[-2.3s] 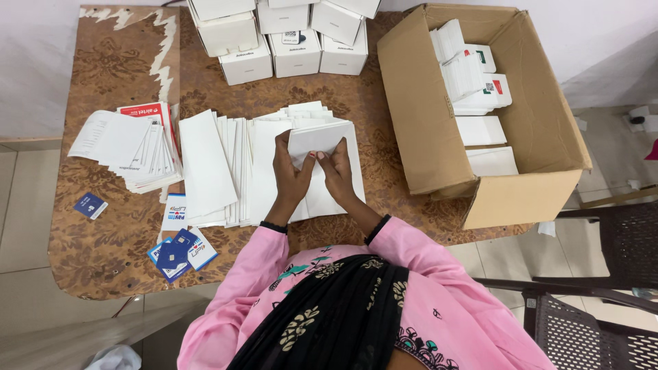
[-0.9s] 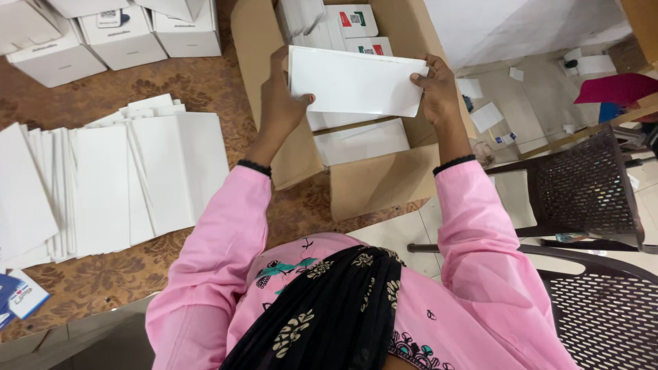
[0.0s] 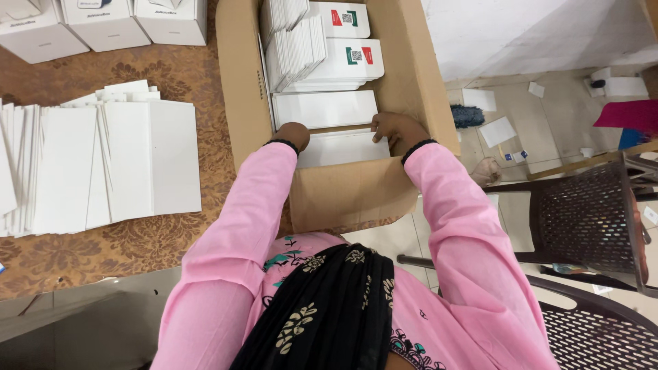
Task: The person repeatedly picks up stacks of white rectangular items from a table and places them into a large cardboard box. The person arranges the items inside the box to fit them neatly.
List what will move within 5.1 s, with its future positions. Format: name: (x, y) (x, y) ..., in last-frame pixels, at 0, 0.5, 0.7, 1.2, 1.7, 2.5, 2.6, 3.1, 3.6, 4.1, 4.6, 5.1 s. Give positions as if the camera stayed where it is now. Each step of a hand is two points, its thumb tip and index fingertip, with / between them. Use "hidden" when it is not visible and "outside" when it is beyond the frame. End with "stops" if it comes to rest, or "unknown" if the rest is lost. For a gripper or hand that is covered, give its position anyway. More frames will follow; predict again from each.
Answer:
stack of white rectangular cards: hidden hidden hidden hidden hidden (129, 151) (106, 154) (122, 172) (128, 169) (118, 174) (130, 178) (126, 183)
left hand: (301, 139)/(299, 136) (301, 138)/(299, 136) (315, 117)/(316, 115) (241, 149)/(240, 140) (96, 177)/(101, 170) (93, 168)/(120, 159) (99, 162)/(124, 162) (112, 173)/(121, 161) stops
right hand: (375, 142)/(373, 133) (376, 142)/(379, 135) (377, 132)/(379, 126) (307, 127)/(311, 125) (170, 180)/(201, 156) (122, 184)/(137, 170) (98, 193)/(112, 178) (152, 182)/(174, 153) (150, 178)/(151, 151) (130, 180)/(124, 161) (171, 173)/(192, 167) (176, 161)/(182, 160)

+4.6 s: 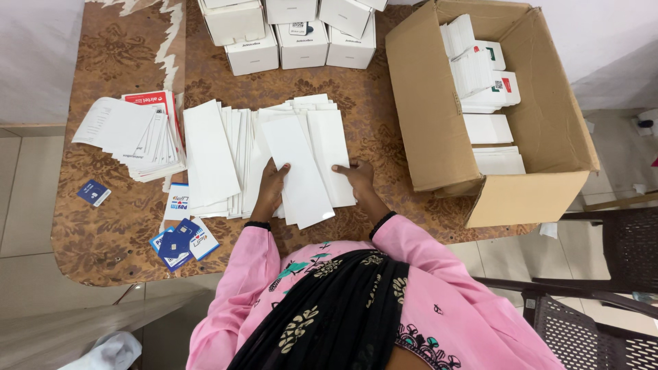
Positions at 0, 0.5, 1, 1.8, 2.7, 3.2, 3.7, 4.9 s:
stack of white rectangular cards: (297, 170) (296, 173) (297, 168) (314, 160) (317, 155) (315, 156) (311, 149) (310, 138)
left hand: (289, 164)/(287, 155) (289, 162)/(290, 156) (295, 166)/(287, 153) (258, 149)/(248, 156) (289, 160)/(280, 143) (234, 169)/(217, 156) (320, 179)/(313, 162) (312, 151)/(285, 120)
right hand: (332, 167)/(344, 164) (343, 157)/(344, 157) (305, 173)/(311, 161) (321, 166)/(324, 154) (320, 162)/(323, 147) (318, 165)/(322, 149) (326, 155)/(322, 150) (311, 152)/(318, 131)

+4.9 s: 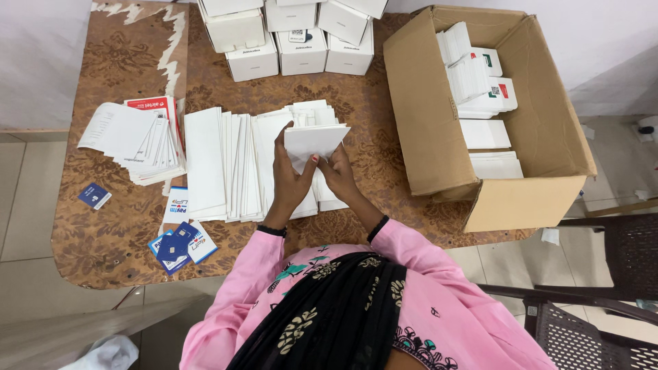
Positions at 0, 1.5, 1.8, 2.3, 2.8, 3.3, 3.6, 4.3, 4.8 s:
stack of white rectangular cards: (314, 143) (340, 133) (481, 99) (474, 124) (462, 133) (467, 132) (487, 130) stops
left hand: (316, 155)/(289, 125) (304, 129)/(284, 125) (436, 108)/(427, 93) (439, 126)/(421, 123) (436, 124)/(413, 133) (453, 117)/(438, 119) (507, 151)/(511, 144) (359, 173)/(348, 153) (229, 169)/(190, 167)
right hand: (315, 157)/(321, 136) (396, 152)/(398, 138) (532, 120)/(537, 106) (517, 124)/(521, 125) (495, 140)/(497, 130) (499, 138)/(505, 127) (526, 129)/(533, 120) (374, 167)/(372, 157) (299, 145)/(289, 144)

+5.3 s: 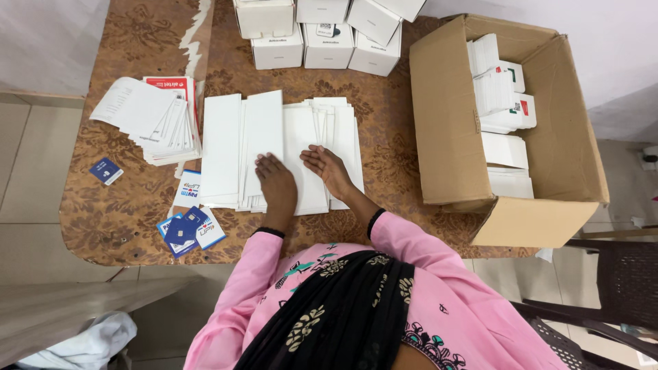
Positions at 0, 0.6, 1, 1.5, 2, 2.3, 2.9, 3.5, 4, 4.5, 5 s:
stack of white rectangular cards: (263, 140) (313, 152) (310, 149) (314, 146) (312, 150) (310, 151) (303, 149) (302, 152) (304, 153) (301, 152) (300, 128)
left hand: (281, 172)/(267, 153) (246, 156)/(210, 147) (274, 171)/(252, 151) (324, 185)/(313, 160) (257, 162)/(218, 152) (258, 163)/(227, 150) (317, 178)/(309, 176) (256, 163)/(225, 153) (266, 163)/(256, 149) (288, 170)/(278, 156) (293, 155)/(278, 135)
right hand: (322, 147)/(310, 148) (313, 157)/(317, 151) (315, 147)/(320, 145) (319, 153)/(317, 149) (321, 149)/(318, 151) (315, 154)/(316, 152) (313, 151)/(318, 153) (312, 160)/(321, 151) (310, 155)/(324, 150) (304, 166)/(316, 151) (313, 156)/(318, 131)

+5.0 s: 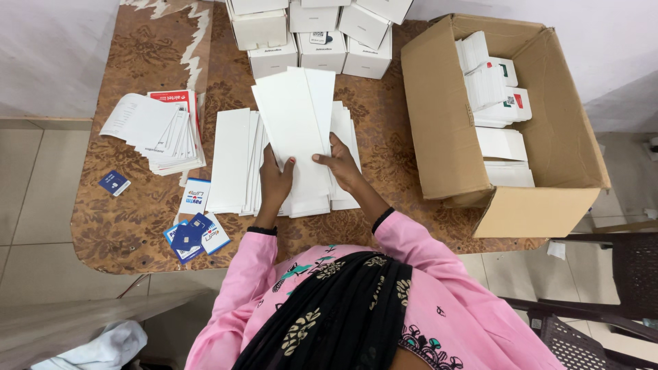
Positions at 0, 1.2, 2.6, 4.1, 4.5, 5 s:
stack of white rectangular cards: (298, 132) (315, 145) (302, 160) (299, 159) (354, 135) (513, 117)
left hand: (292, 158)/(277, 139) (307, 154)/(301, 145) (272, 165)/(250, 155) (253, 159)/(250, 153) (308, 142)/(283, 136) (487, 137)/(473, 90)
right hand: (312, 157)/(316, 133) (311, 166)/(314, 151) (345, 153)/(350, 146) (340, 162)/(351, 146) (408, 137)/(419, 120) (550, 130)/(549, 116)

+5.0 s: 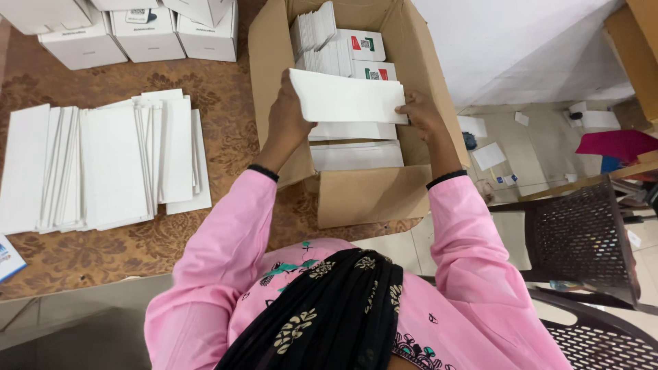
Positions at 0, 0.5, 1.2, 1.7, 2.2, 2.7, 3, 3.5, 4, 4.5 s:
stack of white rectangular cards: (349, 99) (355, 119) (339, 119) stops
white rectangular card: hidden hidden outside outside outside (4, 163) (20, 161) (68, 157) (104, 162) (102, 161)
white rectangular card: hidden hidden hidden hidden hidden hidden hidden (24, 169) (24, 169) (38, 157)
left hand: (316, 122)/(283, 71) (319, 116)/(308, 83) (332, 171)/(327, 156) (206, 192)/(195, 166) (88, 188)/(50, 171) (68, 179)/(24, 171) (84, 185)/(53, 169) (121, 185)/(113, 178) (70, 175)/(25, 169) (45, 175)/(31, 171)
right hand: (398, 109)/(400, 94) (384, 124)/(385, 115) (364, 117)/(368, 108) (209, 142)/(211, 139) (111, 163)/(109, 163) (109, 149)/(104, 155) (106, 146)/(102, 154) (112, 158)/(118, 154) (130, 165)/(137, 155) (128, 165)/(135, 156)

